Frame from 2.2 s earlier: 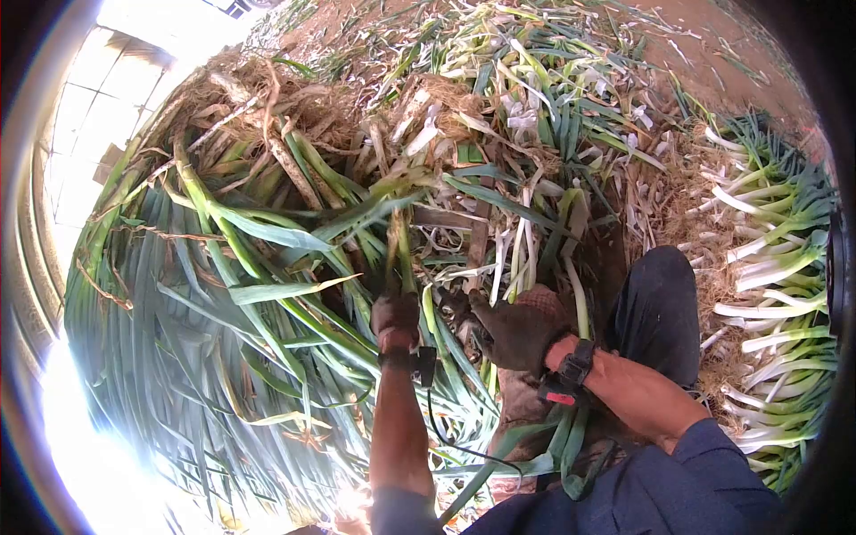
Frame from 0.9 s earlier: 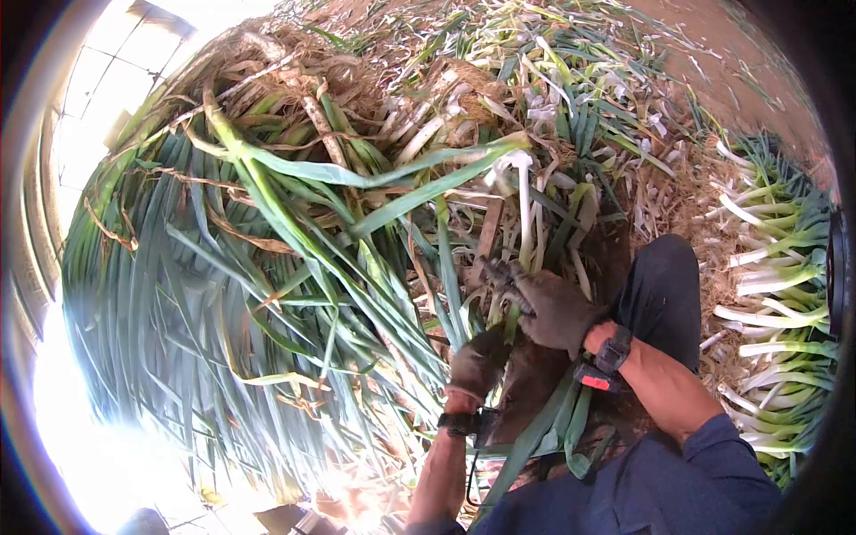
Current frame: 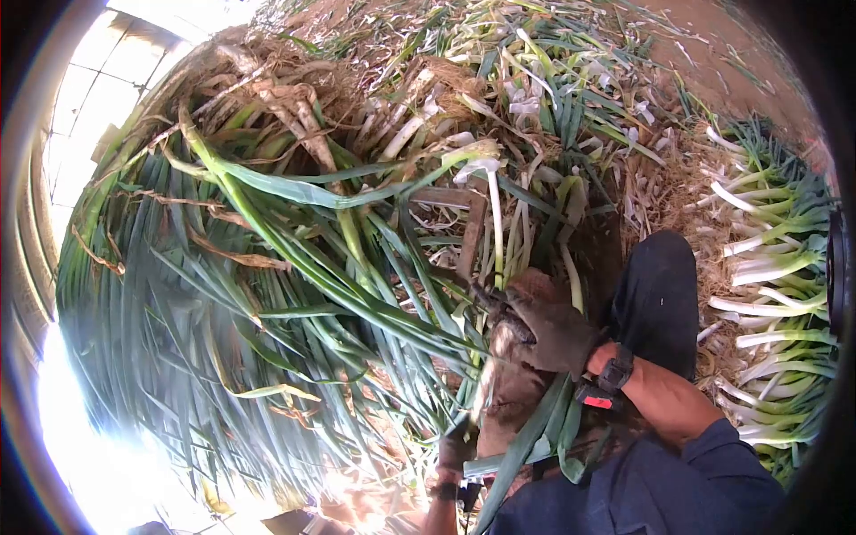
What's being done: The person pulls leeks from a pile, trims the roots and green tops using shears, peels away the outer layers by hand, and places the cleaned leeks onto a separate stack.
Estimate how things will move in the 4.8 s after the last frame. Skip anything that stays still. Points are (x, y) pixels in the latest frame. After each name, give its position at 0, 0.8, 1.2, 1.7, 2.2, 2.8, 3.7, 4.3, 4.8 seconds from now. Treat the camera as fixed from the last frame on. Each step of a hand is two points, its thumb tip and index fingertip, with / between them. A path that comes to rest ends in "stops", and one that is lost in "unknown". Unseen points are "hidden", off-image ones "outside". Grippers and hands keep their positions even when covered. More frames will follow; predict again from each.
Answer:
dark metal shears: (492, 305) (480, 332) (464, 338) (439, 255) (468, 337) (454, 291) (495, 305) (436, 308) (425, 227)
thin leek: (421, 267) (430, 296) (428, 307) (426, 300) (425, 308) (438, 306) (502, 339) hidden hidden
thick leek with pale stalk: (348, 225) (348, 225) (348, 225) (348, 225) (348, 225) (348, 225) (359, 234) (381, 239) (383, 229)
left hand: (475, 428)/(466, 413) (443, 350)/(421, 337) (447, 350)/(428, 346) (448, 344)/(432, 335) (456, 341)/(428, 328) (468, 352)/(450, 338) (384, 267)/(361, 257) (403, 293)/(385, 283) (405, 258)/(383, 253)
right hand: (516, 339)/(510, 289) (509, 377)/(505, 322) (494, 374)/(486, 332) (460, 292)/(462, 251) (494, 381)/(485, 338) (481, 337)/(476, 285) (523, 355)/(512, 297) (462, 335)/(450, 282) (448, 267)/(446, 218)

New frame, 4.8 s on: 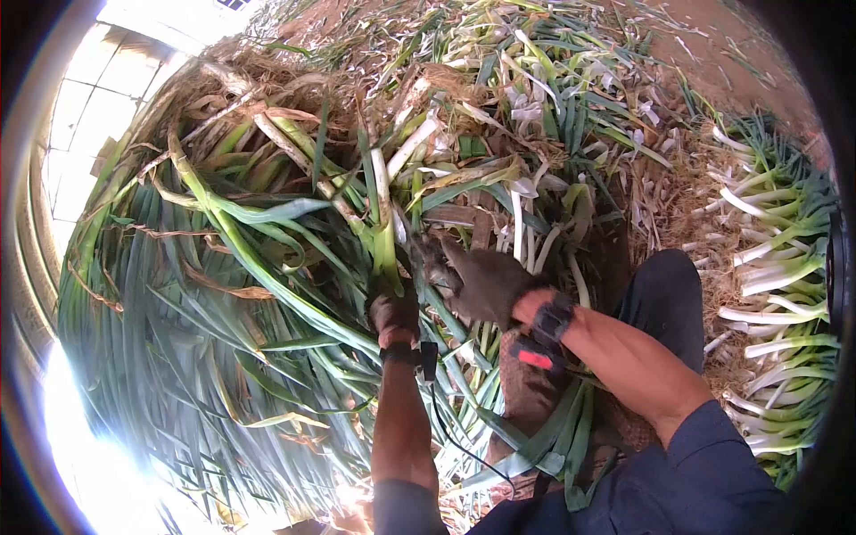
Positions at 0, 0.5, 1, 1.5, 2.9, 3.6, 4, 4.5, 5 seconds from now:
dark metal shears: (428, 254) (425, 254) (466, 317) (491, 304) (409, 290) (464, 363) (409, 286) (466, 303) (488, 278)
thick leek with pale stalk: (385, 254) (410, 295) (475, 349) (512, 281) (512, 281) (512, 281) (512, 281) (512, 281) hidden
slender leek with brown skin: (350, 217) (350, 217) (350, 217) (359, 231) (401, 320) (408, 323) (421, 341) (474, 374) (484, 337)
left hand: (409, 281)/(386, 275) (433, 329)/(420, 312) (498, 385)/(479, 357) (415, 293)/(387, 283) (433, 350)/(427, 337) (443, 343)/(409, 343) (455, 356)/(436, 356) (503, 407)/(488, 392) (372, 196)/(358, 184)
right hand: (454, 296)/(451, 243) (449, 289)/(445, 241) (501, 352)/(484, 289) (520, 344)/(509, 291) (445, 321)/(430, 271) (491, 384)/(476, 339) (444, 318)/(431, 270) (496, 340)/(485, 287) (513, 326)/(512, 266)

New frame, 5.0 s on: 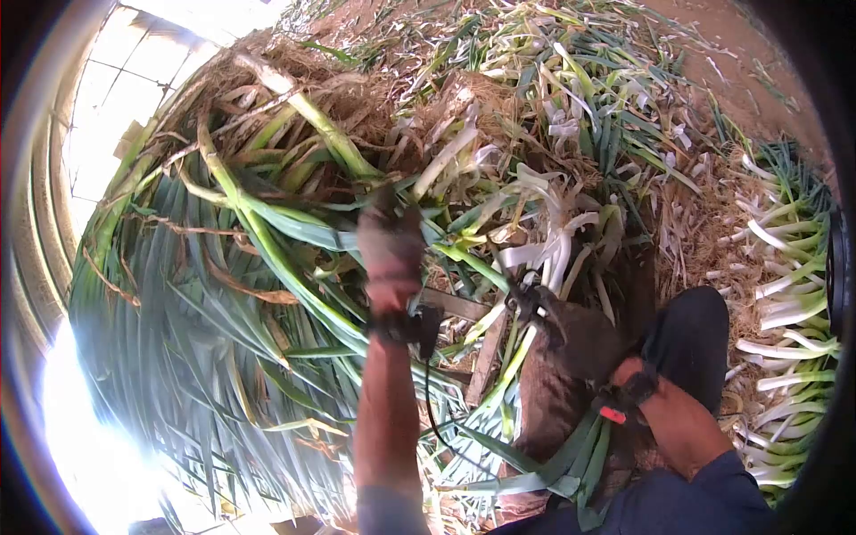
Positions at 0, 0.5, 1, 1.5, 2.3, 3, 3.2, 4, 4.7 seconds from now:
dark metal shears: (523, 300) (518, 318) (540, 349) (505, 366) (535, 381) (526, 370) (511, 360) (448, 390) (493, 345)
large leek with loose skin: (350, 156) (382, 177) (453, 311) (447, 318) (455, 385) hidden hidden hidden hidden
long leek with spreading leaves: (237, 197) (237, 197) (237, 197) (237, 197) (237, 197) (237, 197) (251, 208) (338, 252) (431, 276)
left hand: (413, 208)/(398, 194) (408, 220)/(393, 210) (466, 344)/(461, 338) (475, 341)/(460, 331) (475, 427)/(462, 392) (437, 292)/(396, 261) (390, 358)/(344, 344) (395, 399)/(386, 386) (430, 325)/(413, 309)
right hand: (544, 350)/(547, 289) (541, 365)/(542, 299) (555, 406)/(556, 349) (530, 410)/(524, 360) (560, 426)/(551, 366) (545, 402)/(546, 350) (532, 408)/(528, 356) (487, 445)/(479, 370) (505, 380)/(506, 326)

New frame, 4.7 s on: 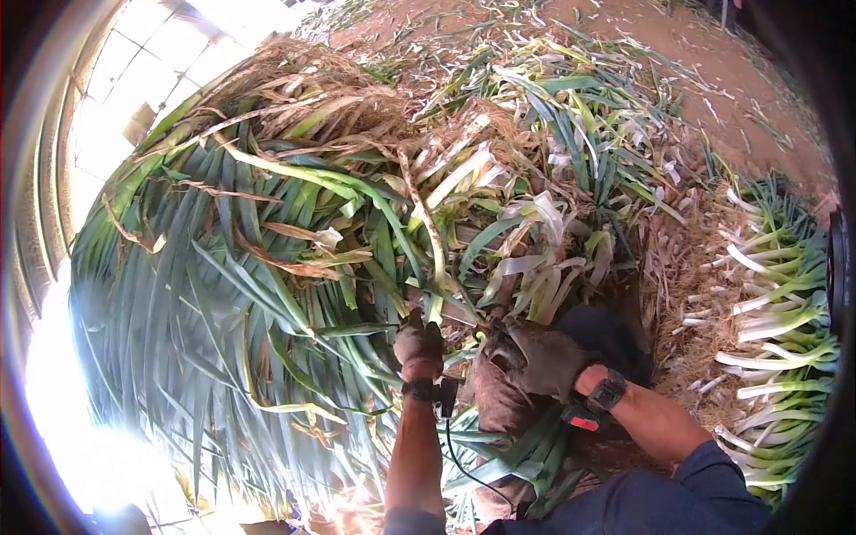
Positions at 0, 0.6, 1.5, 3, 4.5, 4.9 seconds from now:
dark metal shears: (495, 338) (453, 242) (489, 304) (485, 360) hidden (474, 340)
long leek with spreading leaves: (437, 278) (444, 304) (477, 362) (467, 372) stops
curved yellow-green leek: (321, 181) (321, 181) (321, 181) (307, 177) (552, 11) hidden
left hand: (433, 323)/(417, 308) (446, 346)/(438, 332) (475, 426)/(466, 398) (331, 186)/(335, 186) (565, 53)/(541, 43) (212, 248)/(177, 226)
right hand: (504, 370)/(507, 322) (472, 277)/(472, 231) (502, 342)/(508, 288) (513, 412)/(516, 353) (536, 415)/(528, 348) (535, 410)/(529, 351)

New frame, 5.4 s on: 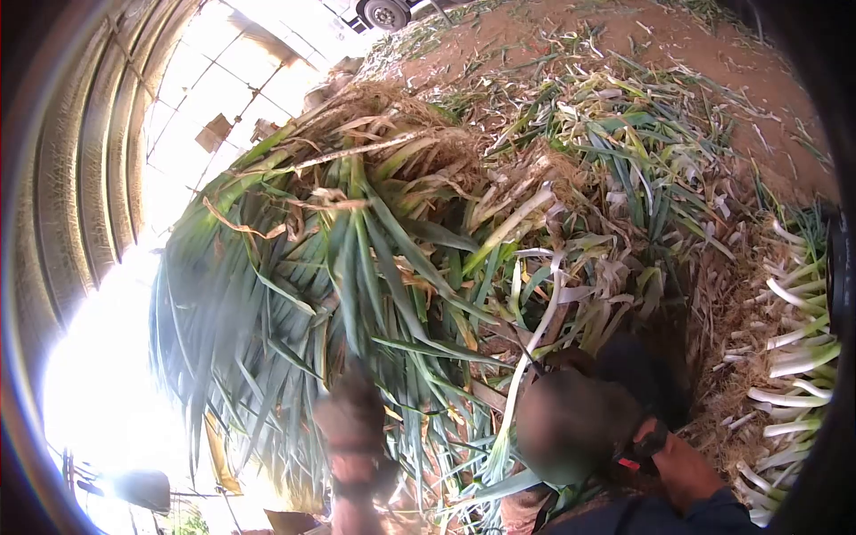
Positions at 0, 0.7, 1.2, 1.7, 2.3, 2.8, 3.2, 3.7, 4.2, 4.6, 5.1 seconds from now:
dark metal shears: (534, 362) (523, 370) (525, 325) (544, 319) (539, 314) (522, 273) (534, 333) (537, 314) (574, 312) (546, 365) (533, 359)
straight leek with tan stalk: (356, 181) (454, 247) (493, 250) (499, 241) (503, 269) (503, 320) (501, 328) (529, 362) (588, 342) stops
thin leek with brown stalk: hidden (484, 324) (485, 285) (486, 250) (483, 302) (483, 302) (483, 302) (483, 302) (483, 302) (482, 317) (481, 310)
left hand: (364, 380)/(357, 363) (495, 430)/(478, 412) (499, 362)/(491, 355) (499, 284)/(483, 274) (509, 309)/(496, 299) (519, 358)/(503, 350) (516, 368)/(511, 361) (537, 402)/(532, 387) (541, 362)/(528, 349) (487, 351)/(475, 353) (482, 340)/(470, 336)
right hand: (568, 422)/(571, 370) (539, 399)/(542, 356) (536, 355)/(541, 313) (552, 352)/(564, 302) (547, 349)/(555, 300) (536, 302)/(538, 259) (559, 369)/(561, 315) (554, 350)/(551, 295) (586, 350)/(582, 294) (563, 407)/(560, 354) (541, 390)/(553, 345)

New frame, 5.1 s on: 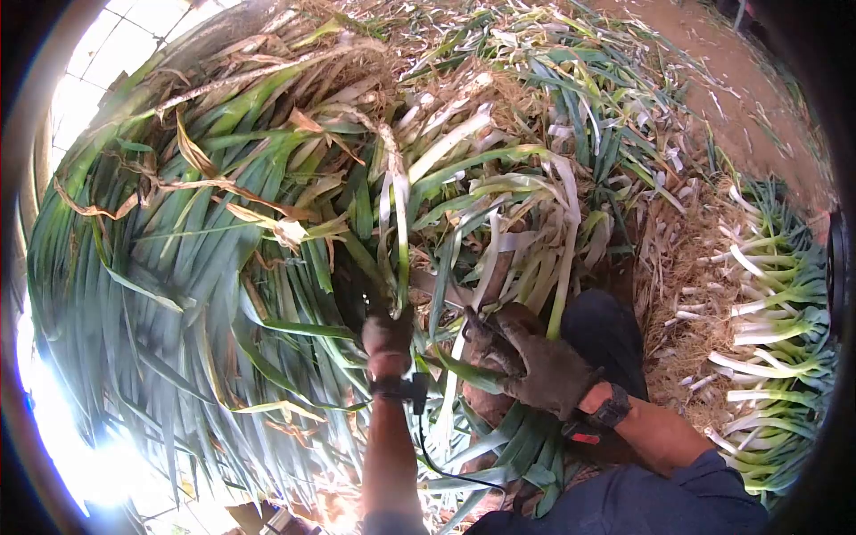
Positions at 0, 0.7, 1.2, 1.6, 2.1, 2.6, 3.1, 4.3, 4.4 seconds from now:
dark metal shears: (484, 337) (467, 369) (408, 236) (471, 366) (477, 349) (444, 302) (492, 317) (476, 379) (483, 366)
thin leek with brown stalk: (403, 267) (396, 275) (402, 283) (384, 292) (379, 284) (415, 330) (476, 421) hidden hidden
leafy leek with roots: hidden hidden hidden hidden hidden hidden (277, 158) (285, 157) (296, 183)
left hand: (408, 305)/(391, 300) (414, 356)/(417, 349) (421, 343)/(420, 339) (397, 330)/(400, 329) (380, 309)/(381, 302) (441, 361)/(425, 348) (437, 420)/(419, 390) (247, 306)/(244, 308) (297, 356)/(294, 357)
right hand: (499, 378)/(508, 317) (496, 399)/(478, 343) (429, 272)/(422, 215) (496, 402)/(476, 340) (492, 381)/(491, 317) (466, 350)/(467, 284) (518, 360)/(511, 302) (504, 421)/(495, 355) (507, 415)/(500, 349)

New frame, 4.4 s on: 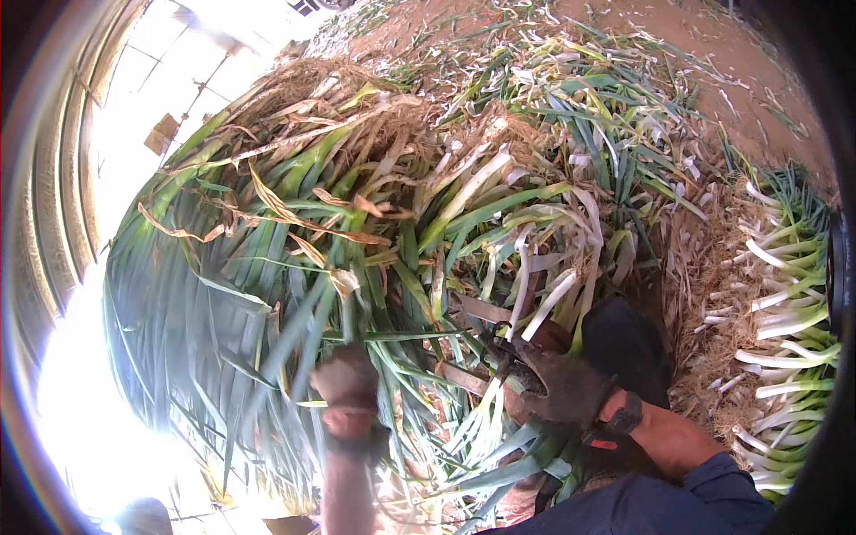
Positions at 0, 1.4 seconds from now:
dark metal shears: (503, 358) (430, 292)
leafy leek with roots: (354, 221) (385, 268)
left hand: (354, 357)/(351, 358) (396, 313)/(373, 302)
right hand: (524, 400)/(518, 345) (447, 327)/(445, 276)

